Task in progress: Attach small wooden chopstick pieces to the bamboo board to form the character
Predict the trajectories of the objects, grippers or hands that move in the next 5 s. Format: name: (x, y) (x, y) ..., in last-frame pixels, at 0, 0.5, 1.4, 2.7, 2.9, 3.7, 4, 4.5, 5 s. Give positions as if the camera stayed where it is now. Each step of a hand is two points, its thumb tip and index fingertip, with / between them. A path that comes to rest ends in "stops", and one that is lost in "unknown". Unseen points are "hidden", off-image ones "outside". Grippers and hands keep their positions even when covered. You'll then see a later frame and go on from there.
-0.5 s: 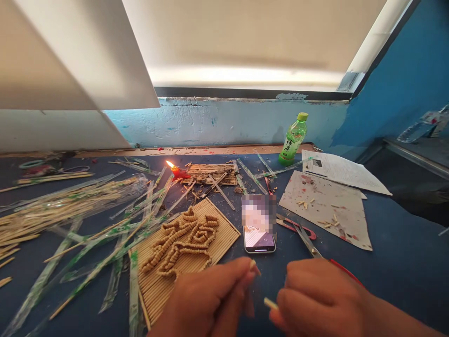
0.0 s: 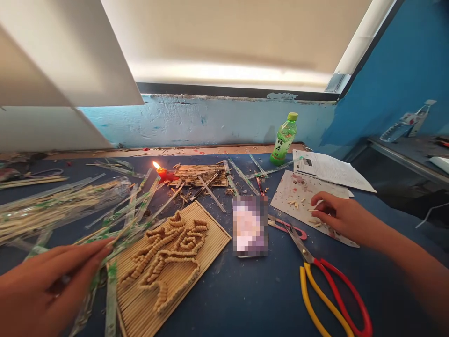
small wooden chopstick piece: (314, 208) hidden hidden (136, 282) (127, 287) (127, 291) (131, 290) (127, 291) (130, 288)
small wooden chopstick piece: hidden (255, 240) hidden (124, 216) (127, 220) (125, 223) stops
right hand: (314, 212)/(312, 211) (305, 212)/(301, 213) (309, 212)/(307, 216) (142, 283)/(141, 286) (132, 290)/(129, 293) (141, 289)/(128, 295) (147, 289)/(128, 296) (139, 290)/(134, 297) (141, 288)/(137, 296)

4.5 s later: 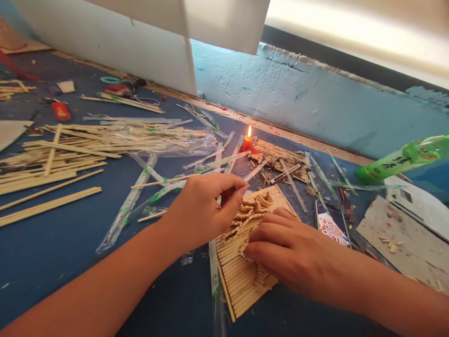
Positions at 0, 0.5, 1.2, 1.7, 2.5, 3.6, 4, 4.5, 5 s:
right hand: (262, 261)/(250, 263) (260, 259)/(251, 262) (259, 258)/(252, 261) (259, 256)/(249, 257) (262, 254)/(253, 255) (264, 264)/(247, 260) (260, 262)/(249, 260) (256, 258)/(258, 265) (254, 259)/(260, 265)

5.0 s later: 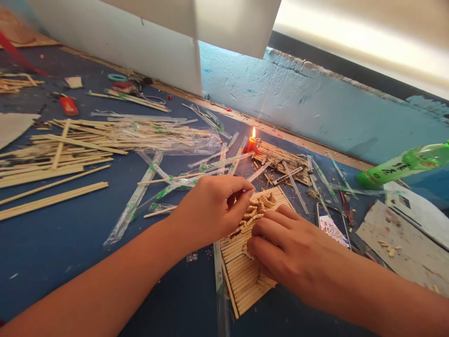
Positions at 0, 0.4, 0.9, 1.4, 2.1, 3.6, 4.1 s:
small wooden chopstick piece: (254, 190) (254, 191) (257, 196) (275, 233) (353, 219) (334, 197) (329, 197)
left hand: (249, 196)/(256, 199) (249, 196)/(256, 199) (253, 202)/(261, 202) (274, 241)/(279, 241) (319, 216)/(306, 229) (254, 144)/(248, 153) (252, 145)/(245, 155)
right hand: (259, 256)/(264, 263) (261, 254)/(264, 262) (266, 250)/(268, 257) (288, 238)/(282, 238) (369, 228)/(372, 225) (346, 199)/(338, 201) (338, 199)/(334, 200)

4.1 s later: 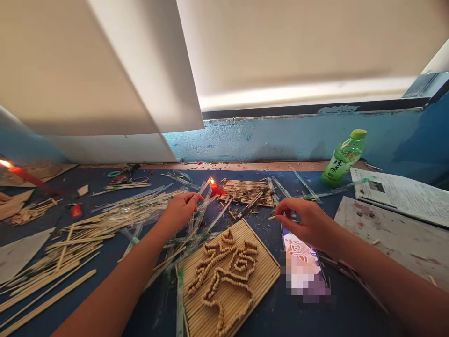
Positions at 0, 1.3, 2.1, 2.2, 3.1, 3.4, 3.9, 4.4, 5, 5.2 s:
small wooden chopstick piece: (272, 218) (271, 220) (271, 214) (273, 203) (250, 191) (251, 189) (251, 186) (251, 184) (249, 189) (246, 190)
translucent glue stick: (204, 188) (204, 189) (216, 190) (225, 204) (235, 201) (235, 200) (234, 199) (223, 200) (201, 191) (202, 190)
left hand: (201, 196)/(204, 203) (204, 195)/(204, 204) (212, 201)/(216, 209) (220, 207)/(224, 214) (232, 211)/(236, 219) (231, 211)/(235, 219) (229, 210)/(234, 218) (219, 207)/(223, 216) (199, 200)/(200, 208) (199, 201)/(201, 208)
right hand: (278, 218)/(278, 219) (278, 220)/(277, 222) (276, 214)/(276, 216) (274, 205)/(275, 208) (251, 191)/(252, 192) (250, 188)/(252, 190) (251, 186)/(253, 189) (251, 184)/(250, 186) (249, 188)/(247, 187) (247, 188)/(246, 189)

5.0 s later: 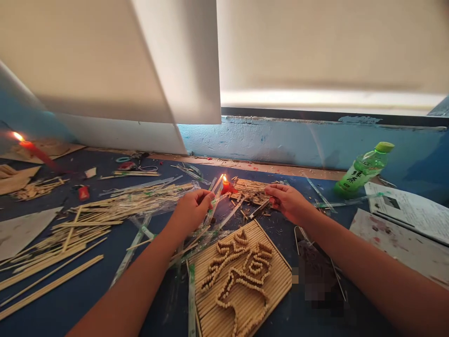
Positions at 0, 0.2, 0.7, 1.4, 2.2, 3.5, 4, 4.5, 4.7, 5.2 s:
small wooden chopstick piece: (264, 190) (261, 191) (244, 178) (237, 179) (229, 180) (220, 294) (218, 299) stops
translucent glue stick: (217, 186) (217, 186) (218, 190) (220, 198) (220, 198) (244, 208) stops
left hand: (216, 196)/(215, 204) (214, 197)/(214, 204) (216, 197)/(218, 203) (217, 196)/(219, 204) (217, 198)/(220, 209) (235, 217)/(240, 212) (235, 217)/(239, 214) stops
right hand: (265, 189)/(262, 188) (263, 189)/(261, 190) (247, 178)/(246, 176) unknown

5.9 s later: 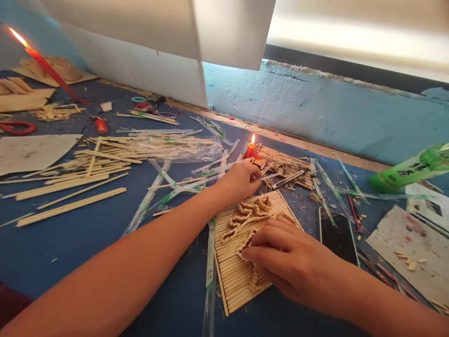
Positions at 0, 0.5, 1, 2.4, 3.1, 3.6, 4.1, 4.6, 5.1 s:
left hand: (259, 182)/(262, 183) (260, 182)/(262, 184) (259, 183)/(262, 183) (260, 184)/(262, 183) (261, 180)/(262, 178) (261, 180)/(261, 177) (264, 176)/(260, 175) (264, 171)/(261, 172) (262, 175)/(255, 174)
right hand: (262, 263)/(243, 260) (254, 257)/(247, 260) (252, 260)/(251, 264) (263, 263)/(244, 256) (334, 242)/(323, 198) (342, 247)/(334, 200) (350, 243)/(341, 199) (358, 263)/(333, 224) (361, 238)/(340, 229)

